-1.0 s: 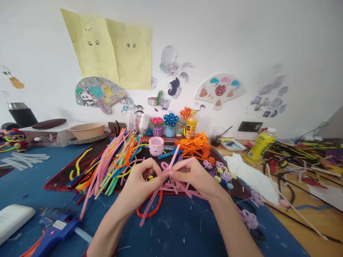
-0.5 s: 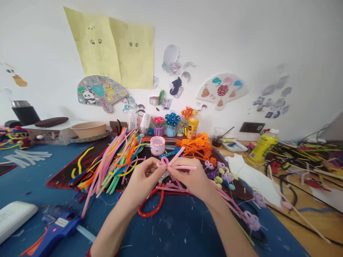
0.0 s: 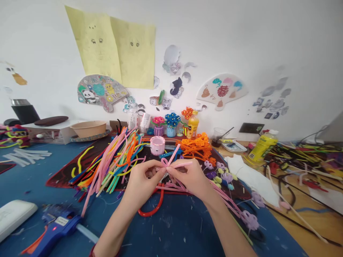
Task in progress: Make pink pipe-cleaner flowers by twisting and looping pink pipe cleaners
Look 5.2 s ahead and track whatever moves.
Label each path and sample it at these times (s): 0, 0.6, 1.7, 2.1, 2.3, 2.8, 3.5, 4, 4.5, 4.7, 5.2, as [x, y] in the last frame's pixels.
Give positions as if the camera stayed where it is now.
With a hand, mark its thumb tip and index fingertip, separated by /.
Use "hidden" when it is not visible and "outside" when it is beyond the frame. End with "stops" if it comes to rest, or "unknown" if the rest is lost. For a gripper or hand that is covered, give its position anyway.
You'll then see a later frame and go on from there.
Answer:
pink pipe-cleaner flower: [166, 166] [165, 168] [170, 166] [169, 163] [167, 164] [174, 167] [164, 171] [172, 163] [177, 157] stops
left hand: [169, 169]/[167, 171] [171, 169]/[168, 174] [168, 169]/[169, 172] [170, 165]/[167, 173] [169, 167]/[167, 172] [171, 169]/[172, 173] [166, 164]/[162, 176] [156, 163]/[156, 165] [170, 168]/[170, 174] [166, 166]/[165, 171] [172, 171]/[174, 170]
right hand: [168, 169]/[169, 179] [172, 169]/[167, 175] [173, 167]/[169, 175] [177, 167]/[167, 168] [178, 169]/[165, 166] [172, 167]/[173, 176] [198, 175]/[165, 172] [170, 164]/[171, 171] [177, 157]/[175, 162] [175, 159]/[176, 161] [175, 158]/[176, 159]

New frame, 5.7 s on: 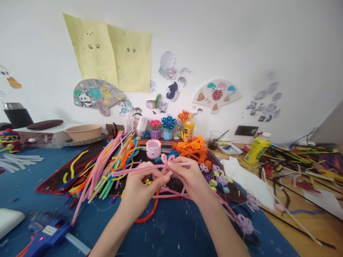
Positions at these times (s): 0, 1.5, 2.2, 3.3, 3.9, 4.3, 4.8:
left hand: [169, 176]/[164, 185] [162, 172]/[161, 172] [163, 167]/[163, 175] [165, 167]/[166, 178] [172, 175]/[170, 184] [167, 173]/[166, 181] [163, 176]/[167, 177]
right hand: [168, 163]/[170, 167] [164, 169]/[179, 162] [170, 162]/[187, 158] [170, 162]/[188, 158] [170, 170]/[185, 162] [169, 167]/[184, 162] [167, 165]/[183, 159]

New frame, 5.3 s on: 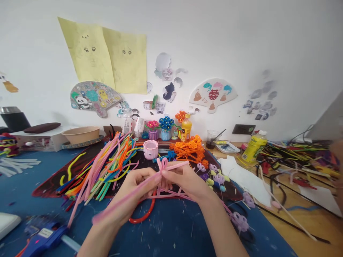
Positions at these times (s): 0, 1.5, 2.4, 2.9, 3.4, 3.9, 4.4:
pink pipe-cleaner flower: [162, 168] [166, 176] [163, 187] [162, 181] [158, 168] [162, 169] [163, 166]
left hand: [163, 176]/[157, 191] [139, 167]/[137, 182] [163, 178]/[164, 183] [157, 173]/[160, 176] [156, 169]/[156, 173] [165, 167]/[161, 172] [163, 160]/[161, 167]
right hand: [160, 175]/[162, 181] [161, 179]/[170, 186] [160, 190]/[164, 198] [159, 183]/[162, 191] [160, 174]/[154, 182] [164, 165]/[160, 169] [163, 166]/[167, 160]

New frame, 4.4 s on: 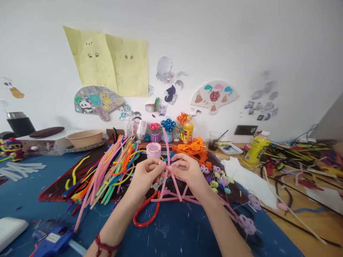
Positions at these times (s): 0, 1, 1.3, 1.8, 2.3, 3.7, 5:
pink pipe-cleaner flower: [168, 168] [165, 177] [167, 174] [169, 172] [169, 166] [170, 160] [171, 162]
left hand: [168, 162]/[166, 169] [165, 171]/[162, 178] [167, 169]/[169, 166] [167, 174]/[171, 174] [164, 173]/[169, 170] [167, 165]/[167, 169] [164, 165]/[164, 174]
right hand: [169, 168]/[172, 163] [164, 178]/[169, 176] [166, 175]/[171, 173] [168, 171]/[173, 167] [169, 167]/[167, 170] [167, 167]/[166, 163] [171, 165]/[171, 164]

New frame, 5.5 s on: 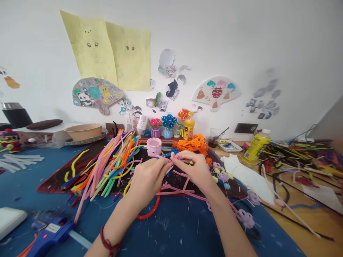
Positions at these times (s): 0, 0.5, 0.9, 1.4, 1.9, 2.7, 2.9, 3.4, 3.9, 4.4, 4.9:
pink pipe-cleaner flower: [172, 158] [171, 164] [171, 167] [175, 160] [172, 164] [173, 164] [172, 163] [174, 159] [171, 162] [172, 161] [168, 162]
left hand: [168, 165]/[166, 170] [167, 161]/[166, 172] [167, 161]/[166, 173] [161, 156]/[161, 162] [167, 161]/[167, 161] [170, 166]/[164, 171] [169, 166]/[163, 171] [169, 161]/[165, 166] [171, 163]/[170, 165] [165, 163]/[168, 164] [169, 162]/[169, 167]
right hand: [173, 160]/[173, 163] [169, 167]/[168, 169] [169, 170]/[171, 174] [173, 162]/[175, 163] [172, 163]/[174, 164] [174, 161]/[171, 161] [171, 166]/[169, 160] [171, 163]/[173, 149] [170, 165]/[169, 154] [170, 164]/[172, 147] [172, 163]/[170, 156]

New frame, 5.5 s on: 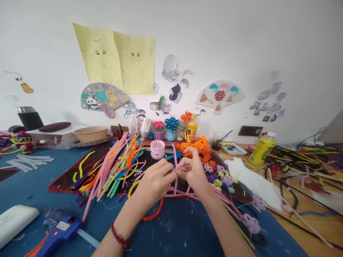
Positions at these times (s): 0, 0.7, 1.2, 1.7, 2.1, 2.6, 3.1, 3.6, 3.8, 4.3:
pink pipe-cleaner flower: [177, 169] [175, 170] [179, 171] [176, 167] [176, 164] [177, 165] [176, 164] [174, 162] stops
left hand: [174, 174]/[175, 183] [176, 169]/[176, 174] [173, 173]/[173, 181] [166, 158]/[168, 166] [173, 166]/[173, 165] [174, 169]/[171, 175] [174, 168]/[170, 174] [175, 163]/[173, 167] [178, 166]/[175, 165] [174, 163]/[171, 175]
right hand: [177, 171]/[184, 155] [180, 167]/[174, 165] [178, 175]/[179, 161] [173, 167]/[174, 167] [175, 162]/[175, 162] [178, 163]/[177, 163] [174, 167]/[174, 163] [173, 165]/[172, 154] [175, 163]/[174, 154] [173, 166]/[171, 155]

